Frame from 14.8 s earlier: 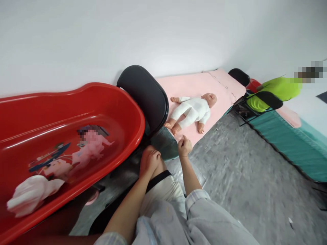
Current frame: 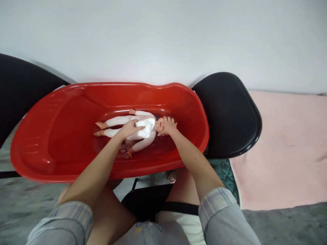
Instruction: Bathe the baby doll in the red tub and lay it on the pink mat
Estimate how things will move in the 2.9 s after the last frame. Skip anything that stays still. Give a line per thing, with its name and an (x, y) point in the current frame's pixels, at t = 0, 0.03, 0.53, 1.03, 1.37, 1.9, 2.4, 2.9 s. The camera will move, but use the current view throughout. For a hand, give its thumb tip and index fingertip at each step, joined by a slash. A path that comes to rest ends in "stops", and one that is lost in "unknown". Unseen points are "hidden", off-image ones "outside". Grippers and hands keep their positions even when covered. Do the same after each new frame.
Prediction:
white washcloth: (145, 127) (145, 125) (159, 117) (156, 126) (154, 135) (158, 149) (153, 113) (154, 119)
left hand: (145, 127)/(141, 123) (144, 124)/(139, 119) (159, 120)/(161, 113) (158, 131)/(155, 121) (157, 140)/(154, 132) (153, 150)/(156, 147) (151, 118)/(155, 113) (154, 126)/(155, 125)

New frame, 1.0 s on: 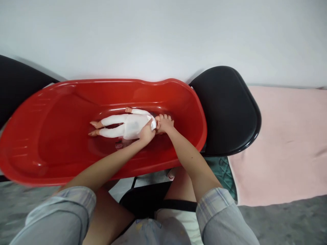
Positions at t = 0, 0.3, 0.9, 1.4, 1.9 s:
white washcloth: (153, 124) (151, 134) (155, 147) (149, 110) (150, 116)
left hand: (154, 130)/(152, 119) (154, 139)/(151, 130) (151, 148)/(153, 145) (147, 115)/(152, 111) (150, 125)/(151, 123)

